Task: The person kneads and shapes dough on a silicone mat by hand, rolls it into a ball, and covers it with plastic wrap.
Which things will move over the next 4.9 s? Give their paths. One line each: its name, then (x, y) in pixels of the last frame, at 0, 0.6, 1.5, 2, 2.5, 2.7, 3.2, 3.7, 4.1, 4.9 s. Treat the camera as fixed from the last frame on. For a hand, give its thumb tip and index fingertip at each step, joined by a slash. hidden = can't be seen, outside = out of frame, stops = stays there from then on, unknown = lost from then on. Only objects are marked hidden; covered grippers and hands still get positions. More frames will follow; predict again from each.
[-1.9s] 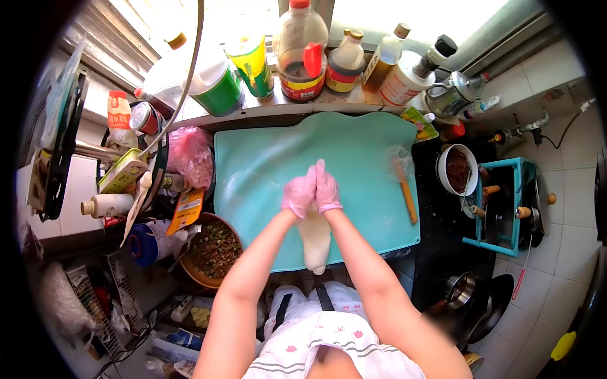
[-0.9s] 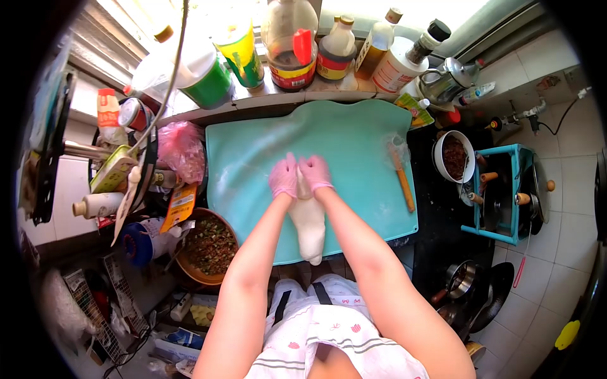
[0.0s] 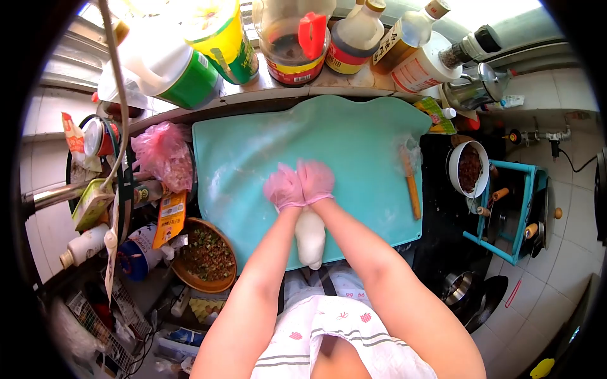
white dough: (309, 224) (307, 233) (306, 223) (310, 256) (305, 229) (305, 222) (307, 240) (309, 235) (308, 222) (308, 230)
left hand: (291, 164)/(285, 175) (296, 189)/(286, 194) (296, 162)/(288, 173) (305, 213)/(302, 222) (301, 191)/(293, 198) (296, 176)/(289, 178) (291, 201)/(291, 205) (297, 201)/(293, 208) (296, 172)/(291, 177) (309, 225)/(301, 225)
right hand: (297, 165)/(304, 170) (306, 197)/(314, 199) (302, 160)/(305, 158) (307, 210)/(311, 216) (297, 187)/(304, 190) (297, 173)/(303, 176) (305, 205)/(313, 207) (311, 199)/(316, 207) (308, 168)/(312, 177) (311, 223)/(317, 230)

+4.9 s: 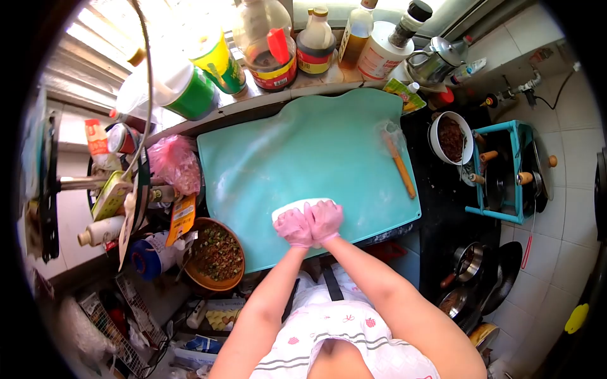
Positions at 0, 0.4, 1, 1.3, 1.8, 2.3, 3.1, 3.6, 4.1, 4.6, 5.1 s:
white dough: (306, 214) (306, 208) (302, 211) (298, 221) (299, 195) (298, 203) (304, 202) (297, 198) (306, 220) (303, 203) (304, 211)
left hand: (307, 209)/(300, 212) (300, 177)/(291, 179) (287, 172)/(292, 185) (307, 212)/(298, 208) (292, 169)/(286, 169) (282, 169)/(287, 179) (300, 183)/(293, 190) (280, 161)/(289, 174) (311, 215)/(299, 224) (296, 179)/(293, 186) (299, 183)/(293, 187)
right hand: (307, 206)/(313, 212) (297, 169)/(304, 173) (300, 180)/(306, 185) (299, 208)/(307, 209) (291, 170)/(300, 165) (293, 180)/(293, 174) (299, 181)/(301, 178) (297, 165)/(304, 173) (311, 218)/(314, 219) (303, 178)/(307, 177) (302, 185)/(309, 192)

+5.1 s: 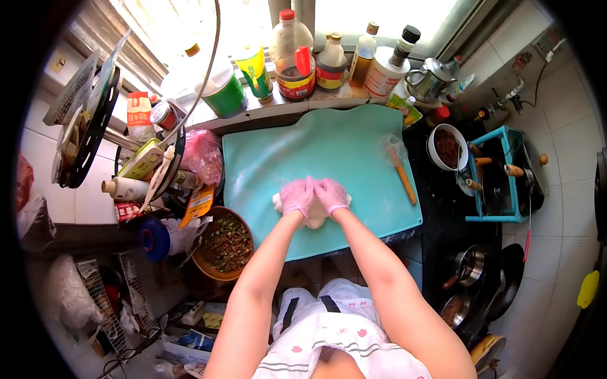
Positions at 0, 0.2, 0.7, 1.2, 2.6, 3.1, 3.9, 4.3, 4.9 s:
white dough: (314, 207) (314, 215) (314, 204) (312, 203) (314, 206) (314, 214) (316, 211) (314, 208) (317, 233)
left hand: (311, 180)/(306, 185) (308, 200)/(306, 212) (319, 200)/(307, 206) (308, 173)/(302, 179) (307, 175)/(304, 185) (308, 180)/(308, 194) (313, 201)/(305, 207) (312, 178)/(306, 188) (315, 227)/(307, 227)
right hand: (314, 182)/(319, 190) (318, 204)/(324, 211) (312, 198)/(320, 201) (313, 168)/(317, 174) (315, 178)/(318, 181) (321, 188)/(321, 193) (312, 199)/(316, 202) (309, 178)/(314, 184) (315, 236)/(321, 227)

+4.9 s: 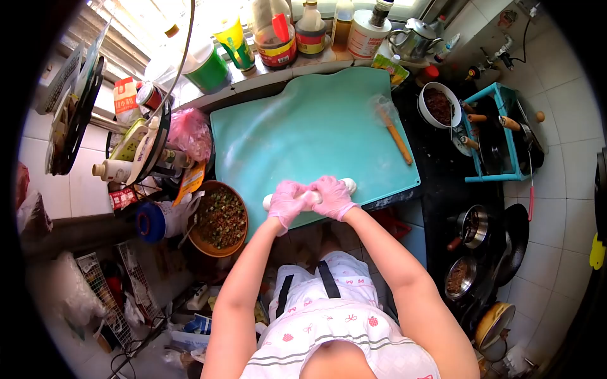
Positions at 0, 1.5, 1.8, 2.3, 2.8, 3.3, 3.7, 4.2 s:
white dough: (310, 196) (313, 197) (320, 174) (320, 159) (320, 180) (315, 166) (319, 174) (315, 165)
left hand: (307, 190)/(300, 191) (296, 205)/(286, 197) (292, 135)/(292, 143) (302, 129)/(299, 125) (324, 147)/(321, 139) (300, 112)/(295, 118) (317, 159)/(314, 161) (305, 121)/(300, 122)
right hand: (308, 200)/(314, 190) (336, 196)/(330, 173) (343, 184)/(334, 188) (337, 126)/(336, 129) (318, 144)/(320, 152) (306, 118)/(309, 124) (318, 160)/(319, 159) (310, 123)/(313, 119)

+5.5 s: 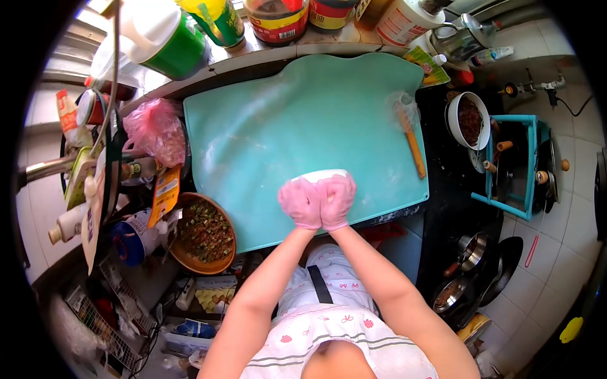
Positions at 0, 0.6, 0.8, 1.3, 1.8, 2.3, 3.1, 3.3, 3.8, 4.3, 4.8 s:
white dough: (318, 189) (310, 168) (319, 191) (310, 160) (309, 188) (306, 157) (303, 157) (302, 163) (305, 169) (308, 186) (308, 167)
left hand: (315, 187)/(308, 180) (297, 122)/(295, 123) (309, 176)/(303, 166) (305, 124)/(299, 121) (312, 182)/(304, 178) (292, 123)/(292, 127) (287, 129)/(283, 137) (290, 134)/(292, 137) (293, 157)/(290, 161) (295, 165)/(290, 169) (291, 134)/(287, 136)
right hand: (316, 187)/(325, 183) (311, 126)/(320, 116) (321, 175)/(319, 165) (312, 125)/(322, 111) (314, 181)/(313, 172) (309, 119)/(315, 109) (304, 127)/(309, 122) (306, 136)/(310, 128) (313, 155)/(318, 152) (317, 170)/(320, 167) (313, 133)/(319, 136)

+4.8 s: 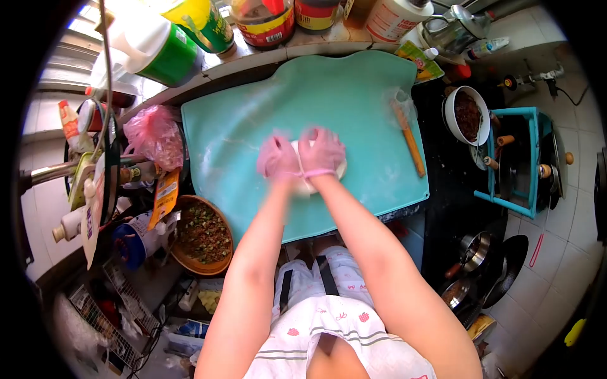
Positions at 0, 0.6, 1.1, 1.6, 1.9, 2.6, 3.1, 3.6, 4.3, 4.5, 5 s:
white dough: (303, 168) (309, 190) (304, 174) (306, 183) (304, 180) (313, 210) (309, 210) (310, 220) outside outside (290, 303)
left hand: (285, 135)/(281, 138) (303, 190)/(296, 189) (291, 138)/(281, 127) (299, 169)/(294, 173) (295, 150)/(292, 141) (289, 196)/(292, 185) (295, 211)/(285, 189) (298, 234)/(297, 199) outside outside/(159, 338) (232, 301)/(250, 252)
right hand: (306, 134)/(312, 136) (306, 180)/(320, 184) (299, 139)/(306, 129) (305, 168)/(309, 167) (302, 147)/(310, 132) (336, 192)/(331, 177) (327, 215)/(328, 185) (331, 230)/(323, 193) outside outside (344, 311)/(329, 264)

